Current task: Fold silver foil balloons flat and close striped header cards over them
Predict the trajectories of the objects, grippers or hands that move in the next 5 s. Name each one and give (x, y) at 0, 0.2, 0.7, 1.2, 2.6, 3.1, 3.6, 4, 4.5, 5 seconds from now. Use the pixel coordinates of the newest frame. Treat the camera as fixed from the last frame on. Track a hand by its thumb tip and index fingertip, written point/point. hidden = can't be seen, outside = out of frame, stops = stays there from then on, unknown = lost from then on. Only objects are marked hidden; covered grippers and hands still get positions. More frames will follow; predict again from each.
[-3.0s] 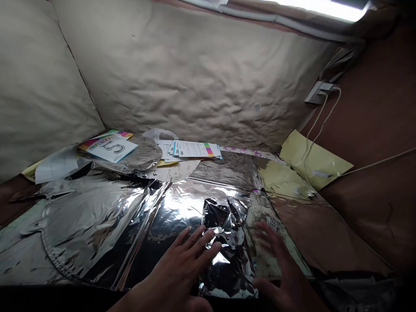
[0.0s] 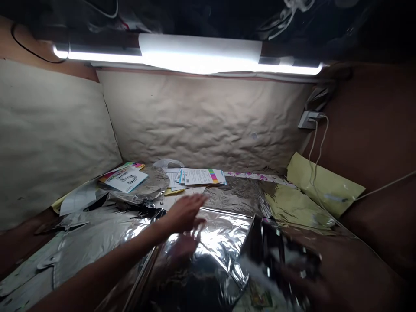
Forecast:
small folded silver foil balloon: (281, 258) (261, 195) (255, 205) (252, 205) (246, 223) (244, 232) (256, 205) (248, 216) (237, 209) hidden
white printed card sleeve with colored stripes: (203, 177) (202, 176) (229, 220) (229, 227) (209, 222) (210, 221) (206, 208) (206, 208) (203, 208) (203, 209)
left hand: (200, 221)/(209, 200) (190, 186)/(198, 178) (202, 230)/(214, 218) (213, 247)/(218, 205) (208, 207)/(213, 201) (216, 247)/(226, 205) (213, 229)/(217, 194) (214, 228)/(220, 195) (213, 231)/(218, 195) (214, 230)/(217, 194)
right hand: (272, 243)/(263, 232) (262, 203)/(261, 202) (257, 205)/(256, 203) (254, 208)/(253, 207) (249, 228)/(243, 223) (250, 234)/(241, 226) (254, 211)/(250, 207) (246, 221)/(244, 218) (241, 216)/(241, 218) (232, 202)/(218, 212)

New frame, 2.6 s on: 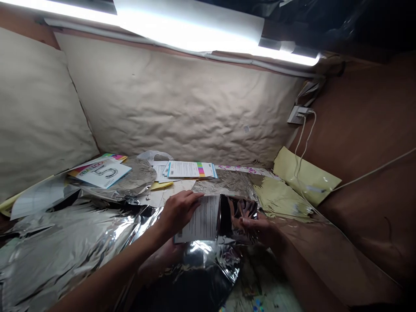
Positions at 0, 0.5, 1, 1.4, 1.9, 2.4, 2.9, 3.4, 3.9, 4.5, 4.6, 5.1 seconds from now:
small folded silver foil balloon: (238, 218) (236, 227) (248, 199) (240, 210) (229, 204) hidden hidden hidden hidden hidden hidden hidden
white printed card sleeve with colored stripes: (200, 218) (201, 217) (197, 204) (198, 204) (194, 203) (193, 205) (191, 202) (200, 238) (206, 251) (198, 269) (197, 270) (193, 274)
left hand: (199, 203)/(204, 196) (207, 243)/(218, 200) (203, 225)/(208, 189) (204, 224)/(211, 190) (203, 226)/(210, 189) (204, 225)/(208, 188) (210, 212)/(200, 180) (206, 210)/(208, 194) (205, 214)/(204, 213) (203, 220)/(202, 216) (204, 221)/(201, 216) (195, 225)/(191, 218)
right hand: (241, 223)/(235, 217) (243, 230)/(233, 222) (247, 205)/(242, 201) (238, 215)/(236, 213) (233, 211)/(232, 213) (226, 197)/(210, 208) (214, 202)/(234, 177) (226, 193)/(227, 178) (213, 214)/(211, 212) (209, 220)/(210, 218) (209, 221)/(207, 214) (209, 226)/(209, 222)

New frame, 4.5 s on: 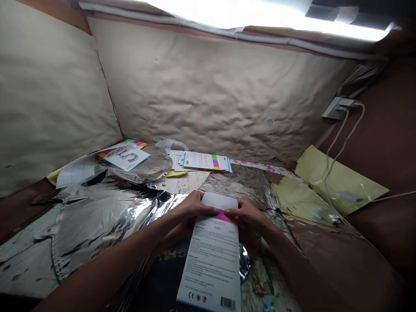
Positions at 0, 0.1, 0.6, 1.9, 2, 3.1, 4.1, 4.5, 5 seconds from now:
white printed card sleeve with colored stripes: (212, 257) (211, 258) (205, 260) (209, 267) (209, 267) (201, 266) (189, 244) (188, 241) (184, 243)
left hand: (219, 212)/(216, 207) (219, 212)/(215, 207) (209, 215)/(205, 208) (208, 223)/(218, 219) (208, 225)/(218, 221) (206, 220)/(204, 202) (198, 203)/(200, 207) (199, 214)/(202, 210) (196, 216)/(199, 212)
right hand: (225, 213)/(225, 211) (224, 214)/(222, 206) (223, 219)/(223, 214) (219, 232)/(216, 228) (218, 230)/(216, 228) (224, 217)/(225, 229) (204, 196)/(209, 205) (205, 204)/(205, 202) (207, 206)/(204, 205)

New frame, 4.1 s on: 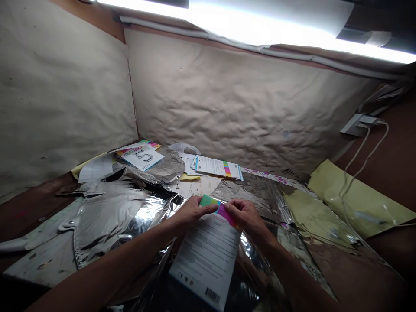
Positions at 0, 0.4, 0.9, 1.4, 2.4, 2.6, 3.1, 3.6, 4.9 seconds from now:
white printed card sleeve with colored stripes: (208, 251) (207, 248) (201, 250) (202, 250) (204, 232) (206, 230) (183, 159) (138, 153) hidden
large silver foil balloon: (150, 221) (150, 221) (150, 221) (150, 221) (150, 221) (150, 221) (150, 221) (149, 209) (147, 200)
left hand: (219, 210)/(217, 214) (218, 221)/(219, 217) (215, 224)/(216, 219) (216, 227)/(218, 222) (213, 208)/(213, 206) (210, 194)/(207, 204) (172, 178)/(184, 178) (193, 184)/(195, 185) (128, 129)/(116, 107)
right hand: (224, 203)/(227, 212) (225, 211)/(223, 210) (224, 213)/(220, 213) (223, 220)/(212, 213) (236, 191)/(232, 188) (229, 198)/(229, 209) (188, 161)/(195, 171) (149, 155)/(152, 154) (197, 135)/(198, 129)

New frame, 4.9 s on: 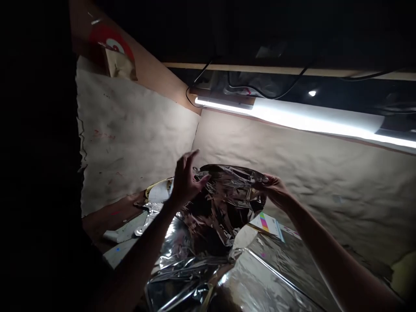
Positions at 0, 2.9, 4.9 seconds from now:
large silver foil balloon: (221, 230) (234, 282) (269, 288)
left hand: (212, 175)/(206, 160) outside unknown
right hand: (253, 186)/(251, 180) (314, 256)/(307, 234) unknown

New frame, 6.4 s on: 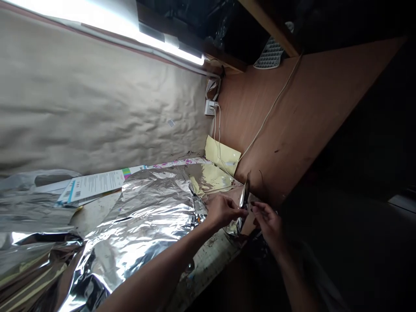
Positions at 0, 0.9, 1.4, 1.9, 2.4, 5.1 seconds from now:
large silver foil balloon: (140, 234) (142, 244) (93, 267) outside outside outside
left hand: (251, 210)/(239, 217) (176, 201)/(174, 211) (148, 251)/(158, 241) outside outside outside
right hand: (253, 208)/(252, 204) (271, 224)/(285, 212) (173, 219)/(171, 223) (111, 257)/(101, 256) outside outside

